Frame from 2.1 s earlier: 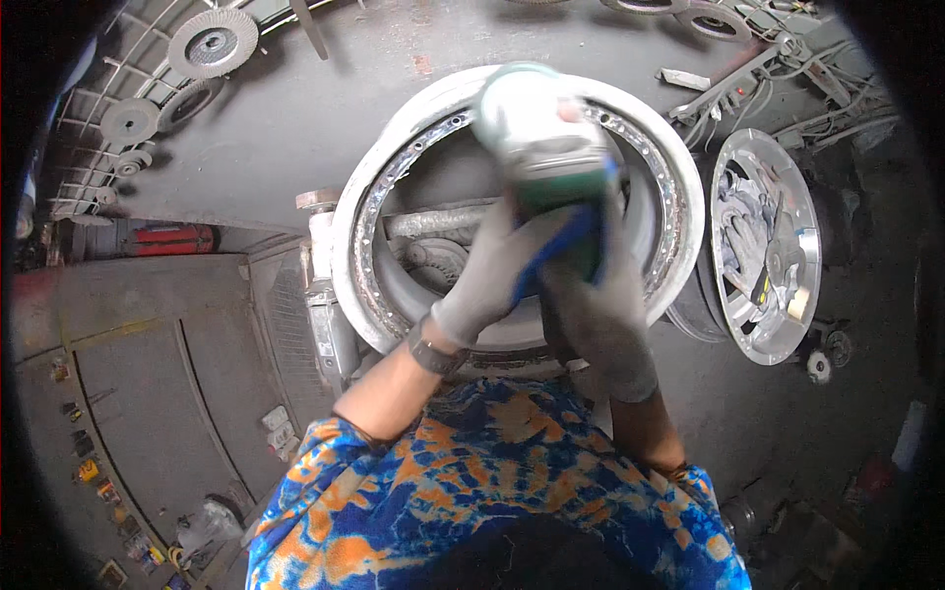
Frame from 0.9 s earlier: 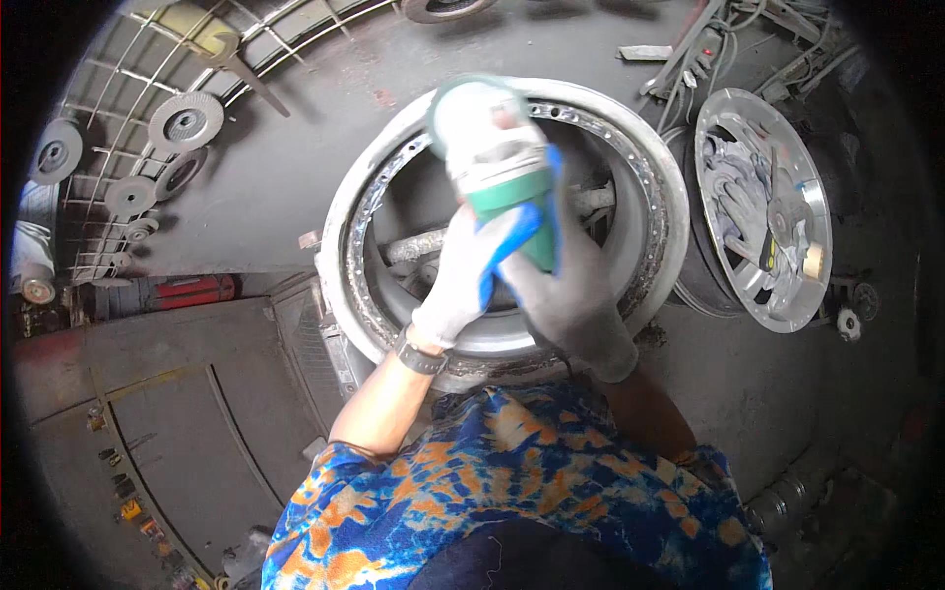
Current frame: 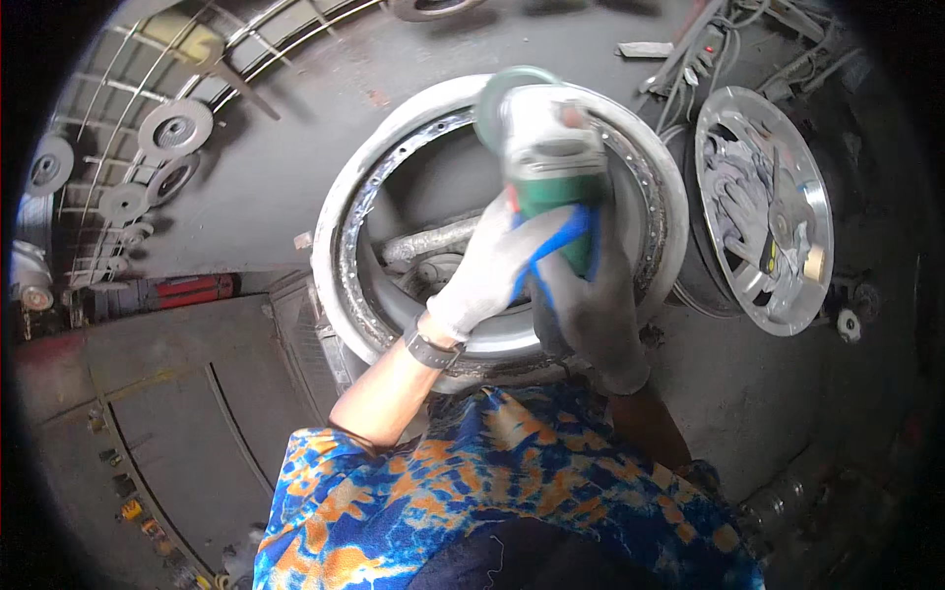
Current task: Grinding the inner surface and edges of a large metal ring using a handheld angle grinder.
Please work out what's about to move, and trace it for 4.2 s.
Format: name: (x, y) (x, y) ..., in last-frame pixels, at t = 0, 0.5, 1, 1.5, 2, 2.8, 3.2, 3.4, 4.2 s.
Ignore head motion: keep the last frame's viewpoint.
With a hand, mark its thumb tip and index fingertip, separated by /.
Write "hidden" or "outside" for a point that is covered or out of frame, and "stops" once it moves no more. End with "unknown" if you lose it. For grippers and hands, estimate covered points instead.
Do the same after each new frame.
green angle grinder: (555, 192) (540, 194) (546, 195) (534, 193) (654, 225) (708, 332) (686, 366) (680, 362) (388, 313)
left hand: (565, 228)/(571, 185) (551, 250)/(560, 204) (563, 236)/(568, 186) (555, 219)/(553, 187) (664, 242)/(670, 237) (332, 224)/(325, 212) (343, 244)/(334, 239) (358, 314)/(357, 309) (386, 325)/(413, 284)
right hand: (536, 257)/(569, 167) (540, 255)/(568, 169) (544, 258)/(584, 173) (532, 259)/(577, 171) (633, 265)/(681, 215) (719, 369)/(688, 311) (699, 407)/(668, 343) (691, 404)/(657, 342) (414, 364)/(383, 260)

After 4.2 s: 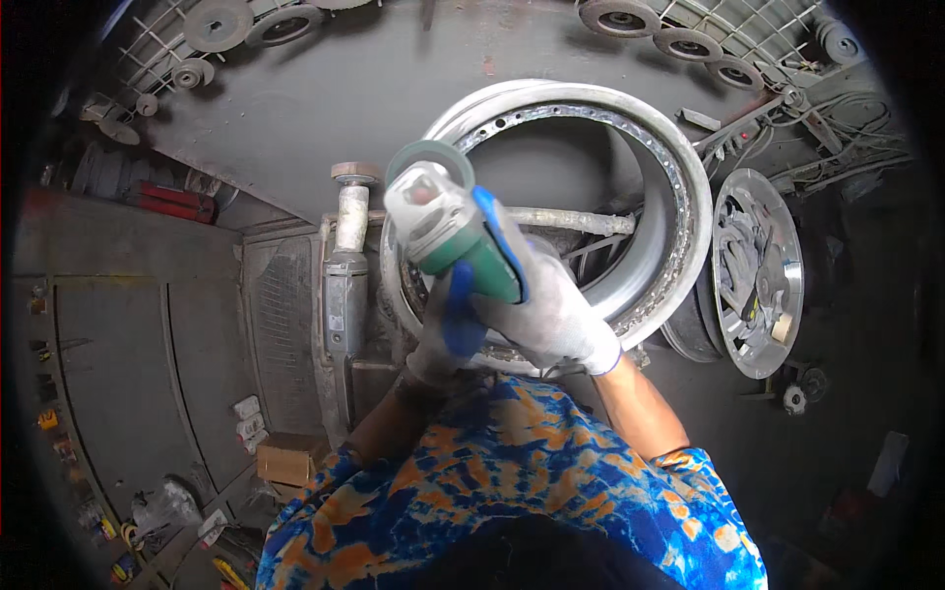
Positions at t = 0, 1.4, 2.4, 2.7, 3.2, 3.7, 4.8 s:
green angle grinder: (465, 248) (666, 197) (656, 204) (622, 187) (660, 215) (678, 211) (593, 179)
left hand: (454, 260)/(488, 232) (682, 198)/(696, 189) (664, 215)/(664, 210) (631, 204)/(635, 187) (675, 223)/(668, 214) (700, 221)/(695, 207) (604, 194)/(611, 183)
right hand: (483, 303)/(490, 193) (667, 217)/(688, 188) (642, 238)/(665, 200) (619, 242)/(648, 176) (643, 248)/(668, 216) (672, 243)/(672, 212) (595, 241)/(627, 162)

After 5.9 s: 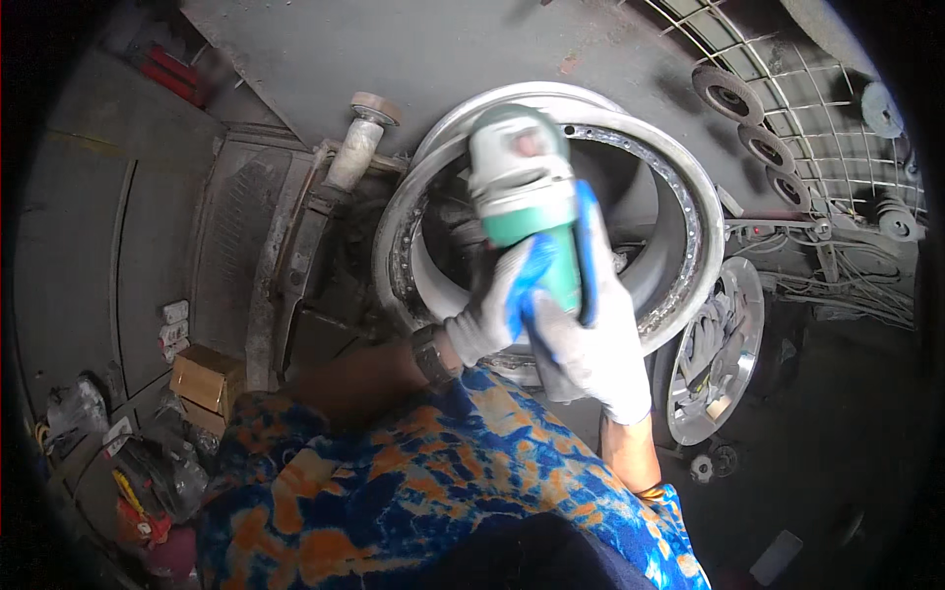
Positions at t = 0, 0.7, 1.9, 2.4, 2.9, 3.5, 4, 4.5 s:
green angle grinder: (532, 229) (417, 285) (493, 245) (731, 270) (703, 255) (504, 247) (525, 245) (699, 256)
left hand: (539, 278)/(558, 233) (425, 311)/(412, 251) (457, 222)/(493, 178) (766, 211)/(750, 246) (735, 204)/(726, 223) (479, 256)/(496, 205) (505, 242)/(526, 188) (729, 217)/(721, 239)
right hand: (538, 301)/(581, 201) (456, 372)/(446, 236) (521, 327)/(529, 189) (773, 304)/(756, 238) (737, 294)/(727, 222) (531, 338)/(542, 205) (553, 342)/(562, 202) (726, 308)/(724, 241)

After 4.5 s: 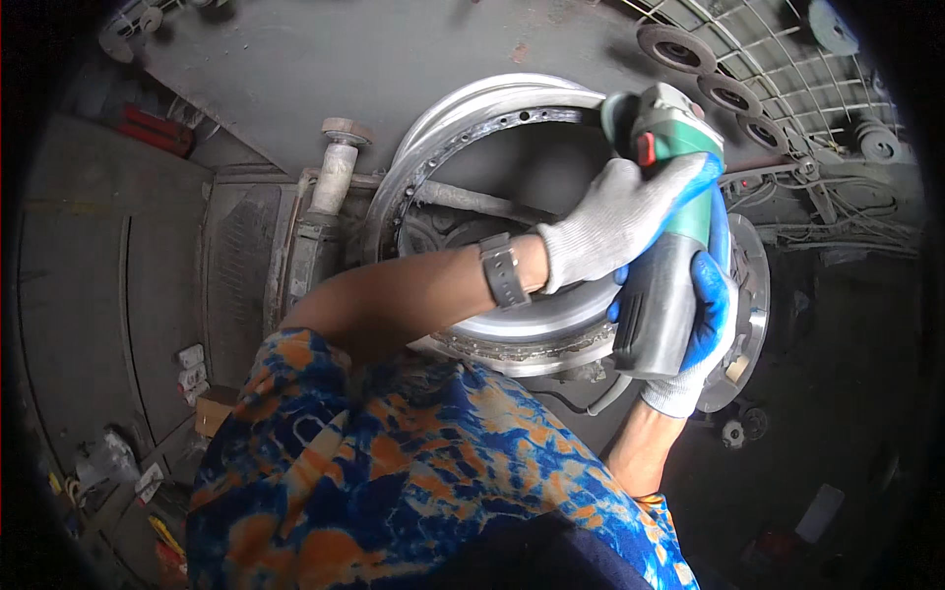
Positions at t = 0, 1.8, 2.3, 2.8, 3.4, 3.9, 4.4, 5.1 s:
green angle grinder: (673, 214) (591, 216) (547, 216) (516, 224) (587, 205) (608, 201) (495, 233) (590, 206)
left hand: (695, 167)/(696, 193) (578, 181)/(595, 156) (513, 178)/(542, 152) (483, 219)/(499, 159) (575, 188)/(592, 130) (601, 132)/(628, 133) (461, 231)/(460, 167) (566, 151)/(605, 140)
right hand: (707, 260)/(697, 193) (606, 277)/(626, 173) (552, 277)/(576, 167) (524, 290)/(540, 167) (621, 250)/(620, 148) (625, 235)/(643, 148) (503, 295)/(518, 170) (625, 261)/(619, 154)

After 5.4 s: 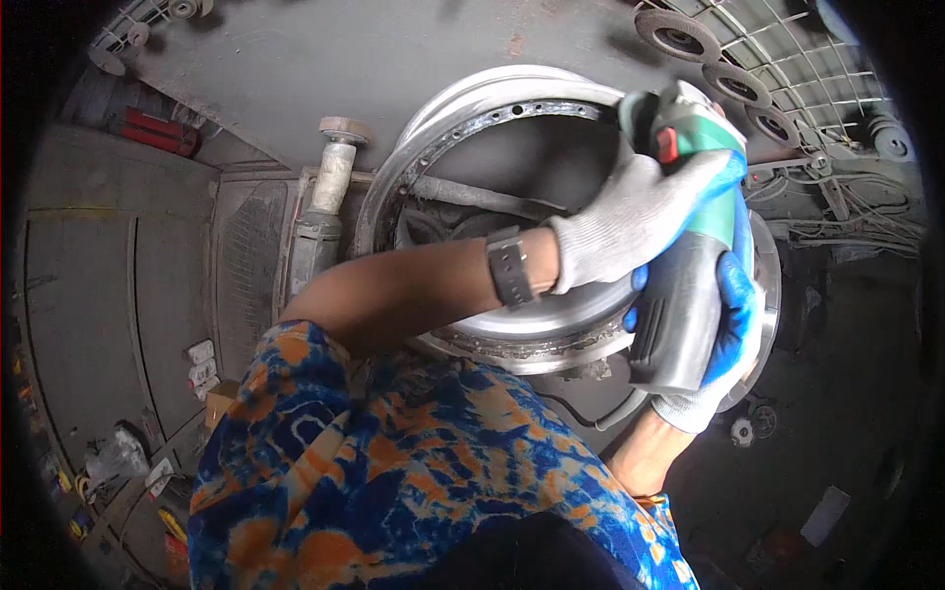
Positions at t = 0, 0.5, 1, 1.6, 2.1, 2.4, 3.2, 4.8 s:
green angle grinder: (697, 224) (498, 205) (494, 221) (586, 190) (638, 202) (436, 259) (471, 240) (420, 267)
left hand: (723, 164)/(722, 190) (441, 160)/(472, 112) (451, 215)/(457, 160) (537, 130)/(585, 109) (651, 142)/(671, 141) (448, 292)/(419, 239) (477, 273)/(470, 222) (422, 277)/(433, 208)
right hand: (742, 261)/(717, 197) (513, 265)/(532, 135) (503, 300)/(509, 155) (621, 242)/(621, 135) (642, 241)/(667, 164) (478, 343)/(461, 216) (500, 329)/(502, 197) (450, 333)/(445, 199)

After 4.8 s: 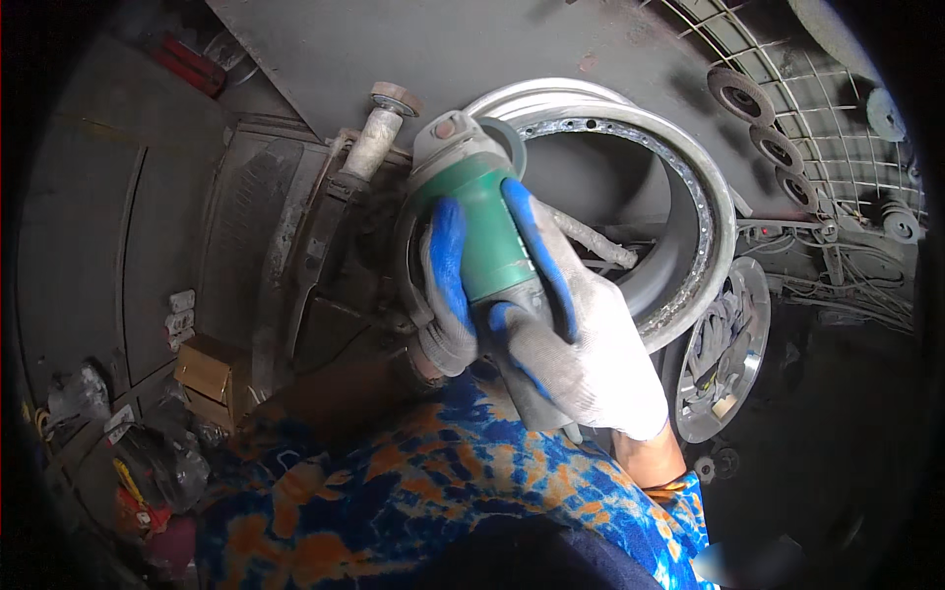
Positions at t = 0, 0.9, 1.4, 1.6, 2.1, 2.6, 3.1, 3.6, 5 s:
green angle grinder: (484, 248) (656, 225) (706, 242) (579, 227) (569, 231) (607, 226) (702, 245) (502, 253) (515, 246)
left hand: (480, 258)/(494, 194) (638, 161)/(659, 157) (734, 187)/(735, 206) (554, 193)/(568, 163) (532, 239)/(532, 171) (589, 229)/(587, 157) (727, 201)/(729, 212) (513, 283)/(522, 243) (512, 279)/(484, 201)
right hand: (517, 317)/(535, 187) (688, 275)/(690, 183) (728, 276)/(733, 213) (590, 299)/(622, 188) (572, 304)/(596, 183) (629, 299)/(639, 181) (714, 280)/(727, 220) (539, 338)/(543, 221) (541, 328)/(554, 193)

